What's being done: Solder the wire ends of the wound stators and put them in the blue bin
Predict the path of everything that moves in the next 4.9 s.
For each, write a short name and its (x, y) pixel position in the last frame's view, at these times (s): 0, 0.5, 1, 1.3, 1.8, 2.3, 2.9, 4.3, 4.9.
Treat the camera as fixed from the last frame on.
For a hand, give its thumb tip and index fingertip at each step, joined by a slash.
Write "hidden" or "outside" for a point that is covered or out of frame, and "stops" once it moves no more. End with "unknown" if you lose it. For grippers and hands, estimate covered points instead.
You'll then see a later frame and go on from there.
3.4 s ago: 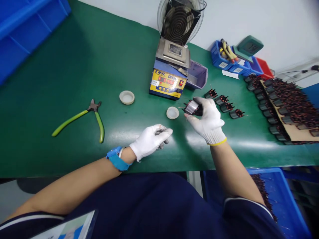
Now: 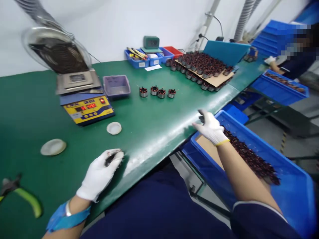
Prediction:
copper-wound stator: (171, 94) (167, 106) (107, 164) (101, 171) (89, 172) (90, 184) (116, 161) (128, 124) (119, 122)
left hand: (123, 155)/(120, 152) (123, 155)/(123, 153) (87, 151)/(115, 156) unknown
right hand: (186, 119)/(191, 106) (164, 108)/(168, 106) (118, 182)/(110, 170) (109, 158)/(107, 154) (91, 168)/(96, 165) (87, 171)/(93, 170) (123, 168)/(111, 151) (125, 133)/(124, 119) (115, 123)/(119, 118)

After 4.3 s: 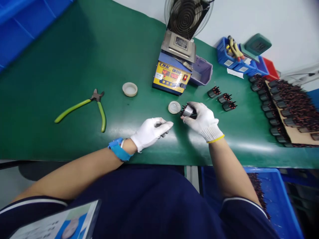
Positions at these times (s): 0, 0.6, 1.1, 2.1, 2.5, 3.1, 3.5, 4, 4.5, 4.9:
copper-wound stator: (189, 112) (184, 104) (200, 55) (174, 104) (179, 104) (189, 129) (191, 104) (183, 112) (187, 113) (184, 105)
left hand: (176, 124)/(168, 131) (176, 130)/(172, 129) (175, 131)/(173, 131) (160, 105)/(166, 116) (166, 111)/(160, 119) (164, 129)/(162, 132) (169, 123)/(165, 126) (164, 110)/(167, 120) (162, 116)/(157, 117) (168, 127)/(165, 130)
right hand: (182, 118)/(187, 104) (183, 103)/(185, 100) (196, 62)/(198, 48) (173, 104)/(173, 104) (177, 110)/(172, 112) (182, 122)/(179, 130) (184, 100)/(190, 107) (177, 107)/(183, 114) (181, 110)/(183, 114) (174, 104)/(187, 108)

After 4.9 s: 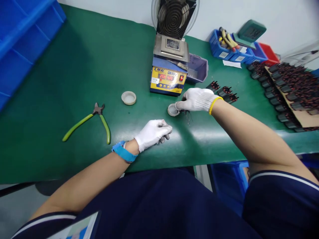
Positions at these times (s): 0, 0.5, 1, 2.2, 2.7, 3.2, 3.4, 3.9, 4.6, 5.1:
copper-wound stator: (183, 105) (189, 32) (191, 14) (271, 148) outside hidden hidden hidden hidden hidden
copper-wound stator: (231, 98) (231, 98) (231, 98) (231, 98) (231, 98) (231, 98) (231, 98) (195, 132) (181, 135) (169, 136)
left hand: (170, 130)/(168, 133) (173, 125)/(171, 126) (173, 126)/(171, 128) unknown
right hand: (173, 106)/(187, 107) (179, 27)/(194, 33) (178, 6)/(191, 16) (273, 153)/(276, 138) outside (259, 158)/(274, 151) (231, 111)/(242, 98) (197, 138)/(198, 132) (194, 139)/(194, 140) (180, 136)/(181, 137)

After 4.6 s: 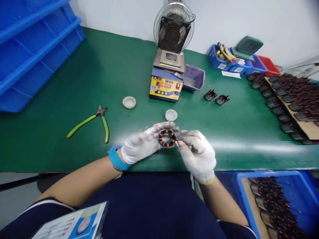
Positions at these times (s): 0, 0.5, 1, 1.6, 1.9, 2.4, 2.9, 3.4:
copper-wound stator: (167, 138) (156, 138) (161, 139) (163, 129) (170, 141) (173, 149) (179, 149) (185, 145)
left hand: (154, 130)/(171, 125) (147, 117)/(143, 121) (144, 110)/(142, 125) (168, 135)/(164, 118) (174, 151)/(169, 118) (176, 159)/(179, 133) (155, 125)/(159, 124) (161, 143)/(147, 147)
right hand: (180, 143)/(179, 143) (163, 137)/(166, 139) (166, 136)/(168, 139) (179, 143)/(184, 131) (167, 146)/(170, 129) (172, 156)/(186, 133) (181, 155)/(185, 135) (182, 150)/(185, 133)

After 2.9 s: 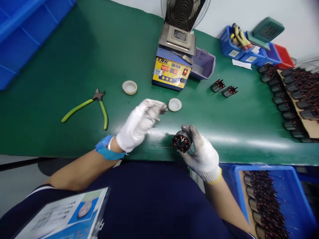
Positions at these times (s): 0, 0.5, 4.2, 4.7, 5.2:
copper-wound stator: (182, 141) (189, 136) (250, 126) outside hidden
left hand: (161, 113)/(164, 112) (165, 133)/(150, 136) (168, 124)/(166, 119) unknown
right hand: (184, 146)/(192, 126) (185, 141)/(191, 124) (253, 124)/(261, 114) outside unknown

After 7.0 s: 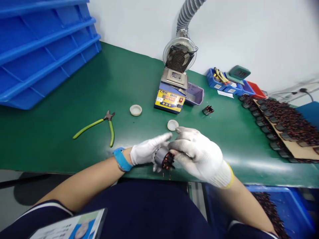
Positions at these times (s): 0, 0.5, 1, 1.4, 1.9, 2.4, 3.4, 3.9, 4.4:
copper-wound stator: (164, 158) (169, 150) (172, 152) (174, 154) (184, 153) (185, 131) (189, 126) (180, 122) (185, 65)
right hand: (174, 150)/(170, 148) (176, 144)/(174, 144) (183, 145)/(191, 131) (176, 158)/(176, 141) (185, 157)/(188, 141) (184, 136)/(183, 123) (182, 131)/(185, 118) (178, 119)/(182, 116) (183, 58)/(187, 57)

